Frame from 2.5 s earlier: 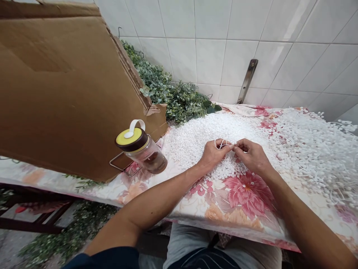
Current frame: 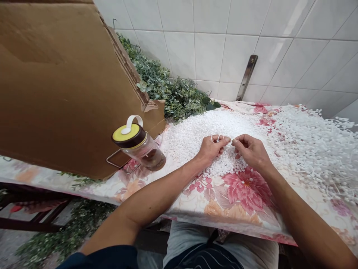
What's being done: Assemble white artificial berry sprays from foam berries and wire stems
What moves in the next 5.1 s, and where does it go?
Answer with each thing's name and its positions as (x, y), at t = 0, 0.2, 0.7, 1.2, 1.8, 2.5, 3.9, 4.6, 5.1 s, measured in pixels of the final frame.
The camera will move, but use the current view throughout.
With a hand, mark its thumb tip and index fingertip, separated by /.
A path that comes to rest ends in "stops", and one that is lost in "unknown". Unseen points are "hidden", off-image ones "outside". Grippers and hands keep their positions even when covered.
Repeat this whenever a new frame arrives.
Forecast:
left hand: (233, 139)/(228, 145) (233, 139)/(227, 145) (233, 139)/(228, 145) (234, 140)/(232, 144) (231, 137)/(227, 143) (234, 140)/(233, 140) (232, 137)/(225, 143) (236, 140)/(231, 144) (236, 139)/(231, 144)

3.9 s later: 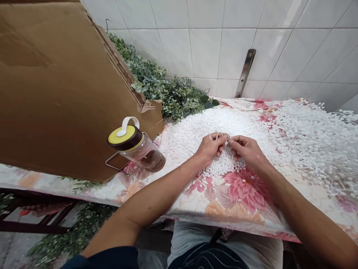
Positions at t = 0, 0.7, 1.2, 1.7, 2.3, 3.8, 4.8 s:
right hand: (227, 140)/(229, 145) (227, 141)/(230, 146) (227, 142)/(230, 147) (231, 142)/(230, 143) (235, 139)/(233, 139) (232, 139)/(231, 141) (232, 140)/(231, 140)

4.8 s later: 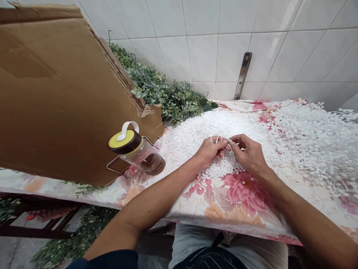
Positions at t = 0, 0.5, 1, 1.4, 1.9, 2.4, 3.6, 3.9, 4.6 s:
right hand: (230, 142)/(230, 142) (232, 143)/(231, 144) (233, 144)/(232, 145) (232, 143)/(232, 144) (246, 135)/(244, 136) (241, 136)/(240, 134) (231, 145)/(231, 146) (244, 138)/(242, 139) (232, 136)/(233, 145)

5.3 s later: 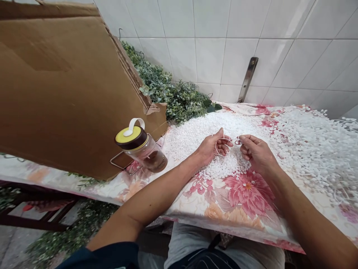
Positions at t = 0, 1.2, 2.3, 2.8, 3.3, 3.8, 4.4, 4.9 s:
left hand: (224, 128)/(230, 140) (220, 128)/(226, 134) (217, 128)/(226, 132) (216, 127)/(222, 134) (223, 131)/(227, 141) (232, 141)/(234, 139) (229, 132)/(237, 148) (232, 137)/(238, 140)
right hand: (239, 138)/(241, 141) (227, 153)/(230, 144) (220, 158)/(221, 160) (234, 150)/(234, 150) (234, 139)/(233, 149) (239, 140)/(241, 145) (243, 137)/(246, 142) (243, 136)/(247, 142)

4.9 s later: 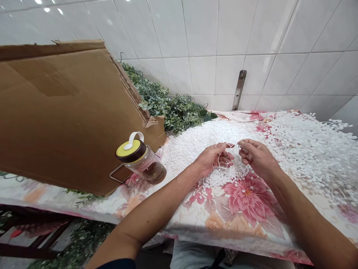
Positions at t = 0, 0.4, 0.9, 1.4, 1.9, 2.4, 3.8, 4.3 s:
white branched wire stem: (222, 157) (221, 159) (227, 152) (233, 145) (233, 145) (231, 149) stops
left hand: (227, 144)/(234, 146) (228, 144)/(229, 154) (218, 143)/(218, 141) (232, 145)/(235, 145) (238, 143)/(236, 146) (236, 146)/(231, 150) (233, 150)/(233, 153) (232, 149)/(232, 153)
right hand: (237, 142)/(242, 148) (242, 140)/(244, 144) (232, 146)/(236, 150) (232, 149)/(235, 148) (231, 150)/(233, 150) (233, 148)/(237, 148) (234, 156)/(234, 151) (236, 152)/(236, 154)

